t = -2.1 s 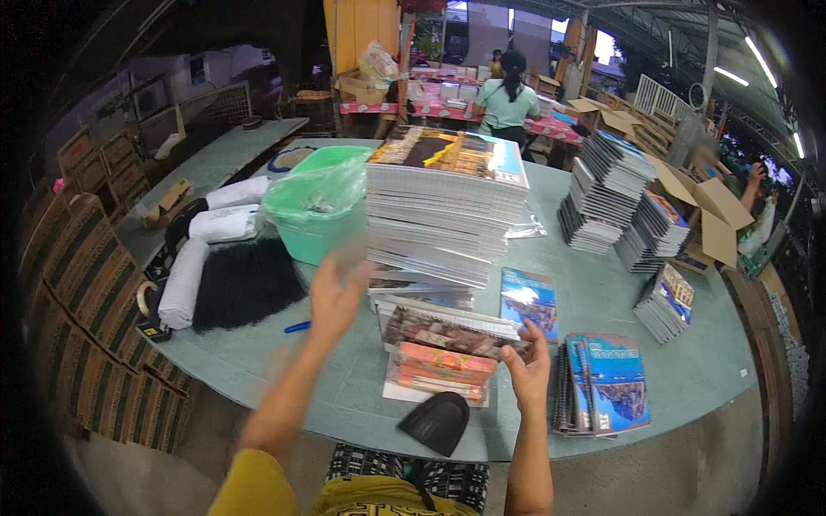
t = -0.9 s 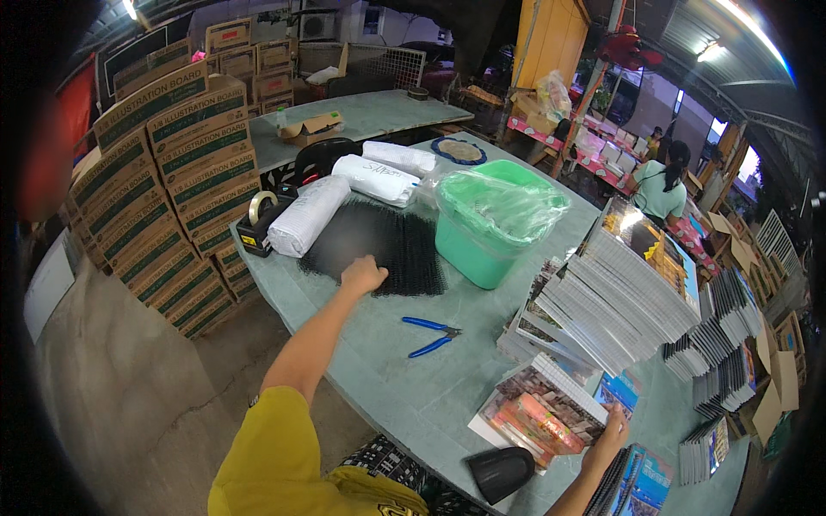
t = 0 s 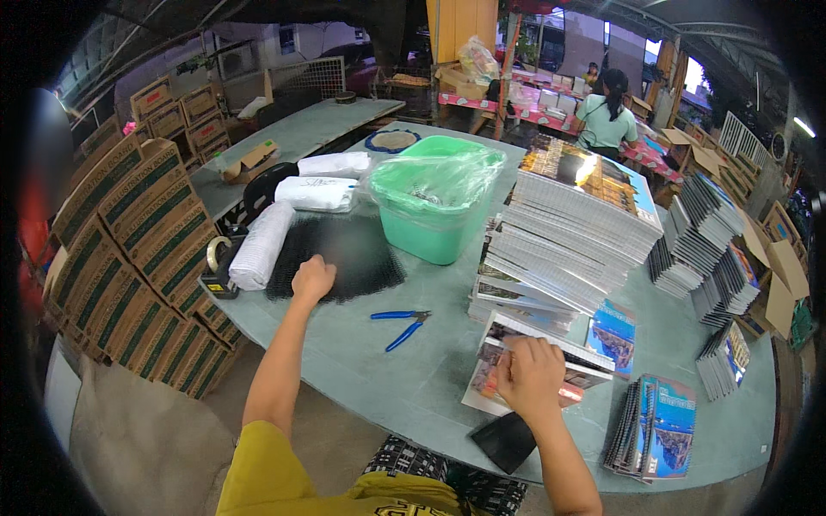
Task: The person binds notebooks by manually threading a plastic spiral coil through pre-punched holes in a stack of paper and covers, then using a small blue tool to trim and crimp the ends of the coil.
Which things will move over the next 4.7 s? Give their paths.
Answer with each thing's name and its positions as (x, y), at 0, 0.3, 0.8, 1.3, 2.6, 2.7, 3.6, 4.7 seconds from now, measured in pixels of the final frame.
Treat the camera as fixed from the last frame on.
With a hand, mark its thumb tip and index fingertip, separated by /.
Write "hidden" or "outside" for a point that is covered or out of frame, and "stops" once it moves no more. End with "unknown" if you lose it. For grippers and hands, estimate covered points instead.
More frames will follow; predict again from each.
black rubber pad: (505, 441) (505, 441) (505, 441) (505, 441) (505, 441) (505, 441) (491, 350) (524, 370)
notebook with blue photo cover: (497, 361) (569, 366) (571, 372) (572, 369) (569, 365) (569, 367) (527, 355) (539, 363)
black spiral coil: hidden (305, 252) (331, 277) (394, 371) (464, 324) (468, 327) (511, 335) (453, 334)
left hand: (328, 264)/(318, 267) (313, 242)/(309, 244) (327, 266)/(331, 270) (451, 322)/(459, 308) (469, 329)/(470, 314) (456, 336)/(453, 329) (481, 369)/(495, 344) (508, 366)/(517, 343)
right hand: (499, 359)/(509, 346) (483, 329)/(510, 335) (499, 341)/(508, 329) (509, 336)/(504, 323) (486, 337)/(498, 328) (488, 337)/(499, 325) (552, 358)/(554, 355) (547, 369)/(547, 359)

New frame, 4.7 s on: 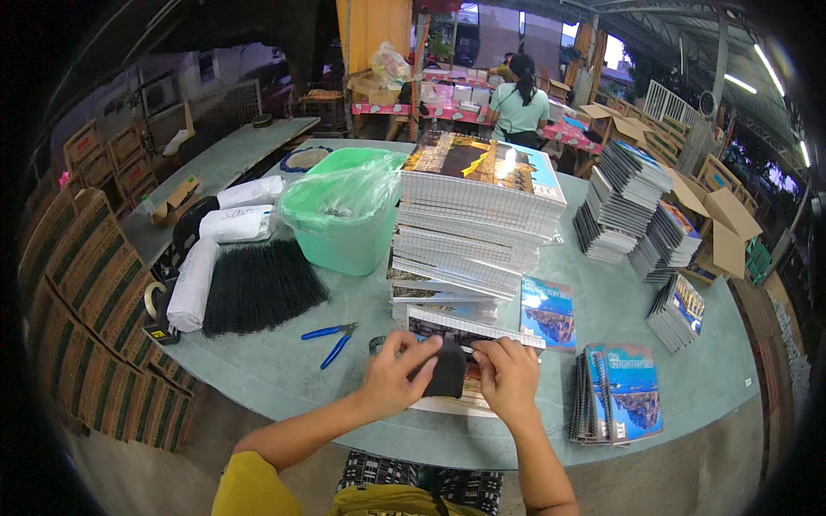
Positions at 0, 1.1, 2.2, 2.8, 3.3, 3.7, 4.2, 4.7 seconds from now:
black rubber pad: (445, 368) (457, 370) (501, 372) (470, 452) (463, 447) stops
blue-handled cutting pliers: (334, 339) (334, 339) (334, 339) (334, 339) (334, 339) (334, 339) (337, 338) (387, 347)
notebook with blue photo cover: (470, 357) (481, 357) (528, 362) (473, 362) (453, 358) (451, 343) (486, 362) (492, 353)
black spiral coil: (378, 343) (379, 334) (393, 338) (452, 349) (440, 345) (451, 327) (483, 351) (487, 344)
left hand: (435, 366)/(438, 342) (447, 359)/(455, 337) (486, 355)/(498, 331) (477, 438)/(483, 425) (525, 381)/(528, 369) (533, 371)/(534, 358) (329, 350)/(329, 333) (401, 361)/(408, 354)
right hand: (480, 361)/(477, 352) (498, 358)/(496, 352) (547, 352)/(514, 357) (523, 357)/(507, 356) (509, 371)/(506, 364) (517, 362)/(514, 355) (410, 344)/(412, 323) (421, 334)/(404, 319)

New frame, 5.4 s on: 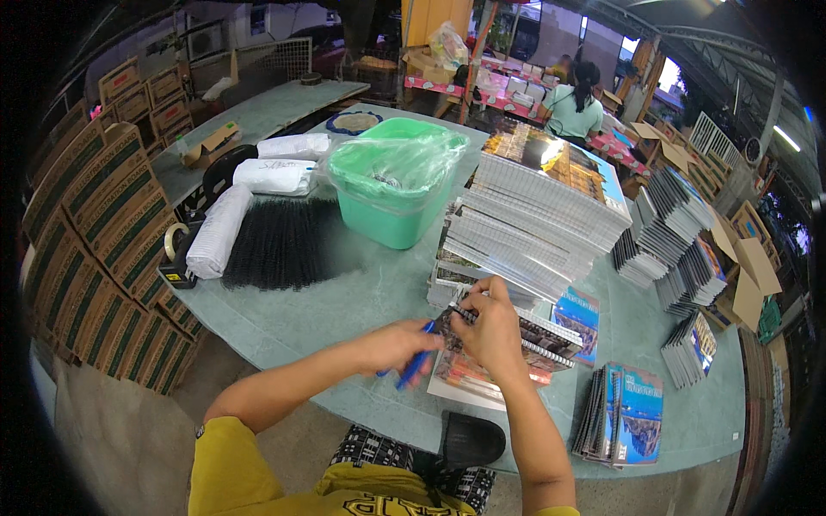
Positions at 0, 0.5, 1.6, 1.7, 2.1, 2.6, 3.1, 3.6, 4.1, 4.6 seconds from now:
blue-handled cutting pliers: (417, 355) (392, 274) (337, 311) stops
notebook with blue photo cover: (532, 357) (517, 358) (641, 407) (638, 413) stops
notebook with photo cover: hidden hidden hidden hidden (536, 349) (506, 345) (537, 355) (544, 354) stops
black spiral coil: (533, 351) (517, 358) (603, 402) (613, 413) stops
black spiral coil: hidden hidden hidden hidden hidden hidden (348, 356) (378, 336) (429, 313) (340, 312)
left hand: (436, 349)/(443, 350) (407, 285)/(400, 280) (276, 250)/(263, 259) (278, 265)/(255, 268) (267, 245)/(253, 247) (261, 235)/(254, 221) (397, 286)/(403, 269) (451, 319)/(446, 310) (433, 321)/(427, 309) (430, 313)/(426, 306)
right hand: (455, 316)/(463, 306) (461, 364)/(464, 345) (610, 405)/(621, 396) (609, 387)/(620, 379) (474, 317)/(481, 284) (472, 366)/(468, 352) (458, 320)/(470, 317) (463, 325)/(465, 311) (461, 320)/(473, 312) (468, 321)/(479, 307)

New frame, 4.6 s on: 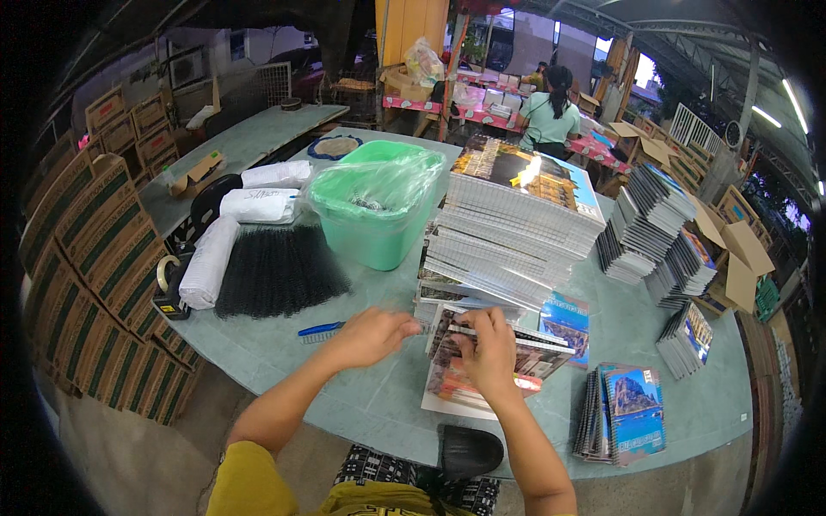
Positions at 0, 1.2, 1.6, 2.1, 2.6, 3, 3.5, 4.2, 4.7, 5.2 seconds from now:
black rubber pad: (470, 451) (442, 328) (458, 392) (455, 396) (485, 372) (509, 365) (531, 378) (475, 439) stops
blue-handled cutting pliers: (321, 329) (321, 329) (321, 329) (321, 329) (321, 329) (321, 329) (321, 329) (321, 329) (321, 329) (371, 345)
notebook with photo cover: (529, 357) (478, 351) (480, 357) (490, 349) (505, 353) (523, 367) (438, 343) (467, 351) (490, 355) (513, 366)
black spiral coil: (329, 335) (375, 306) (413, 330) (450, 321) (456, 311) (401, 322) (426, 328) (458, 336) (484, 340) (507, 357)
left hand: (416, 331)/(412, 325) (441, 375)/(448, 342) (445, 374)/(457, 356) (453, 379)/(469, 366) (478, 357)/(491, 339) (497, 351)/(509, 329) (516, 349)/(531, 329) (539, 385)/(545, 376) (458, 388)/(470, 360) (373, 365)/(378, 347)
right hand: (454, 336)/(463, 322) (501, 349)/(508, 345) (493, 357)/(497, 352) (524, 365)/(529, 358) (527, 358)/(528, 355) (537, 362)/(527, 360) (559, 356)/(525, 360) (523, 378)/(518, 372) (537, 370)/(540, 356) (434, 333)/(432, 314)

